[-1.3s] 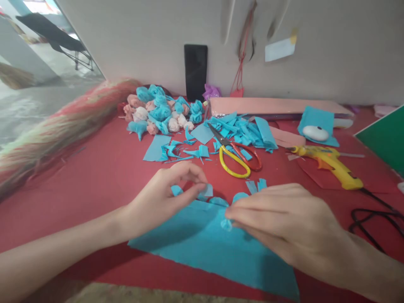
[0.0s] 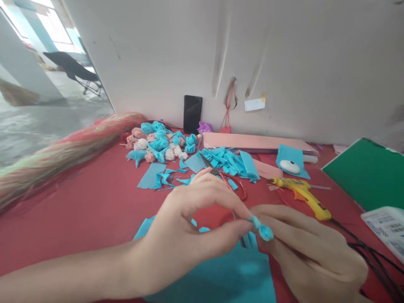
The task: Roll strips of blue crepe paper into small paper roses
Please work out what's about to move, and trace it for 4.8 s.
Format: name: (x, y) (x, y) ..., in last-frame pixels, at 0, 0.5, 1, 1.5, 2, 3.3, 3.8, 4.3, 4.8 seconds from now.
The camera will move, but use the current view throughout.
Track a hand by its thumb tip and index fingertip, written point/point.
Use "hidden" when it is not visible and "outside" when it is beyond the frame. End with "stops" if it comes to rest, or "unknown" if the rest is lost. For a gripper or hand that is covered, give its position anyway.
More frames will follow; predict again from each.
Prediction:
small blue crepe paper rose: (266, 233) (256, 236) (257, 233) (253, 229) (243, 221) (247, 214) (260, 228) (256, 214) (253, 218)
blue crepe paper petal: (255, 222) (253, 221) (258, 220) (254, 219) (246, 214) (247, 209) hidden hidden hidden
left hand: (251, 220)/(254, 228) (243, 218)/(252, 226) (240, 223)/(255, 235) (242, 223)/(247, 231) (236, 218)/(242, 227) (248, 220)/(249, 219) (256, 228)/(258, 240) (247, 217)/(256, 233) (251, 223)/(261, 226)
right hand: (261, 220)/(246, 228) (259, 220)/(250, 236) (254, 220)/(249, 239) (253, 214)/(249, 239) (253, 217)/(245, 241) (249, 213)/(245, 224) (251, 216)/(254, 237) (240, 220)/(246, 226) (237, 217)/(228, 225)

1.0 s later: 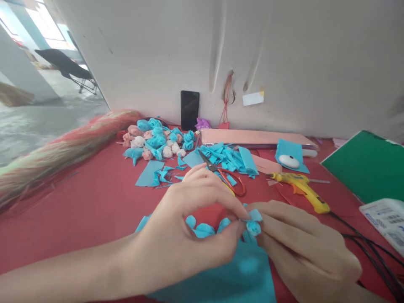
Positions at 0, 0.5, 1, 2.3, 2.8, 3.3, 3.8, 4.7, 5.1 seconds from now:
small blue crepe paper rose: (253, 228) (249, 225) (239, 217) (243, 209) (256, 224) (253, 209) (249, 213) (240, 208) (243, 213)
blue crepe paper petal: (254, 215) (251, 214) (243, 210) (244, 204) hidden hidden hidden hidden hidden
left hand: (236, 218)/(251, 230) (239, 219)/(243, 226) (233, 214)/(238, 223) (245, 215)/(246, 215) (252, 224)/(254, 236) (243, 213)/(252, 228) (248, 218)/(257, 222) (240, 211)/(240, 217) (246, 220)/(250, 221)
right hand: (250, 216)/(245, 234) (249, 209)/(245, 235) (249, 212)/(241, 237) (246, 209)/(242, 219) (248, 212)/(250, 232) (237, 216)/(242, 221) (232, 213)/(224, 221) (235, 221)/(238, 224) (240, 221)/(244, 241)

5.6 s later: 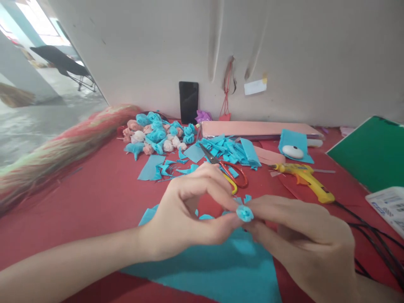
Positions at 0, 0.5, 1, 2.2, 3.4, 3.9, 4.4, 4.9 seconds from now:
small blue crepe paper rose: (245, 214) (253, 231) (245, 230) (221, 224) (230, 208) (247, 193) (250, 196) (247, 198)
left hand: (246, 217)/(240, 230) (272, 233)/(247, 234) (252, 226)/(243, 233) (217, 236)/(231, 233) (234, 220)/(233, 216) (237, 211)/(247, 209) (236, 208)/(253, 217) unknown
right hand: (238, 213)/(238, 233) (252, 219)/(242, 234) (242, 225)/(239, 236) (248, 218)/(230, 230) (234, 218)/(230, 246) (237, 210)/(238, 237) (240, 214)/(246, 234) (235, 220)/(247, 233)

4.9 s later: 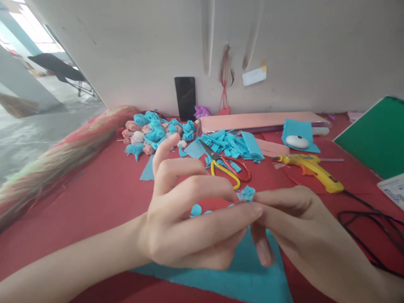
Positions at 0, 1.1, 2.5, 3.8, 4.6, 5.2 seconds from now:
small blue crepe paper rose: (248, 194) (249, 196) (250, 217) (251, 208) (255, 207) (250, 208)
right hand: (237, 216)/(249, 231) (232, 208)/(227, 221) (238, 221)/(234, 228) (231, 216)/(224, 250) (238, 226)/(242, 253) (228, 228)/(234, 247)

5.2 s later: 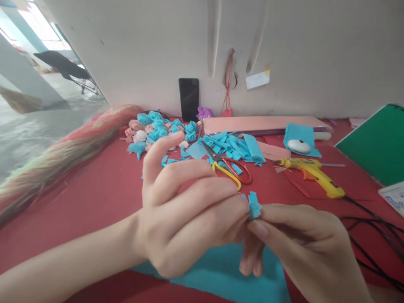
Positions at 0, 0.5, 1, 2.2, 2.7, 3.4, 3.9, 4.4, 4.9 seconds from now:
small blue crepe paper rose: (254, 210) (250, 210) (249, 212) (253, 219) (249, 218) (262, 203) (261, 216) (254, 218) (252, 220)
left hand: (249, 208)/(241, 204) (242, 200)/(232, 211) (226, 203)/(239, 218) (248, 224)/(248, 224) (250, 225)/(256, 219) (251, 203)/(257, 205) (254, 220)/(266, 214) (255, 219)/(257, 215) (242, 191)/(254, 200)
right hand: (231, 229)/(238, 248) (231, 228)/(231, 250) (234, 223)/(239, 251) (241, 227)/(242, 257) (231, 246)/(215, 253) (264, 207)/(251, 229) (250, 206)/(234, 222) (252, 209)/(236, 216) (254, 209)/(233, 217)

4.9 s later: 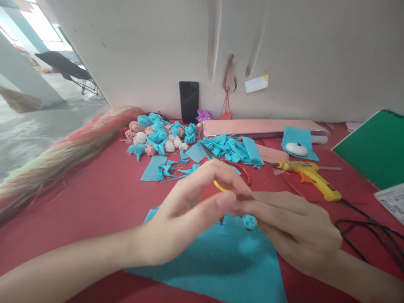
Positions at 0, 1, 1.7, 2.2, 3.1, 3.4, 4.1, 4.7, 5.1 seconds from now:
small blue crepe paper rose: (249, 222) (222, 265) hidden hidden (260, 215) (269, 207) (271, 195) (268, 227) (253, 217)
blue crepe paper petal: hidden (196, 215) (194, 217) (195, 215) (231, 200) (243, 199) (240, 186) (259, 214) (257, 205)
left hand: (240, 194)/(251, 203) (197, 211)/(202, 217) (196, 210)/(199, 219) (190, 210)/(196, 217) (217, 193)/(228, 198) (234, 192)/(244, 195) (241, 187)/(239, 194) (254, 212)/(268, 221) (245, 207)/(271, 216)
right hand: (251, 212)/(231, 220) (231, 264)/(232, 266) unknown

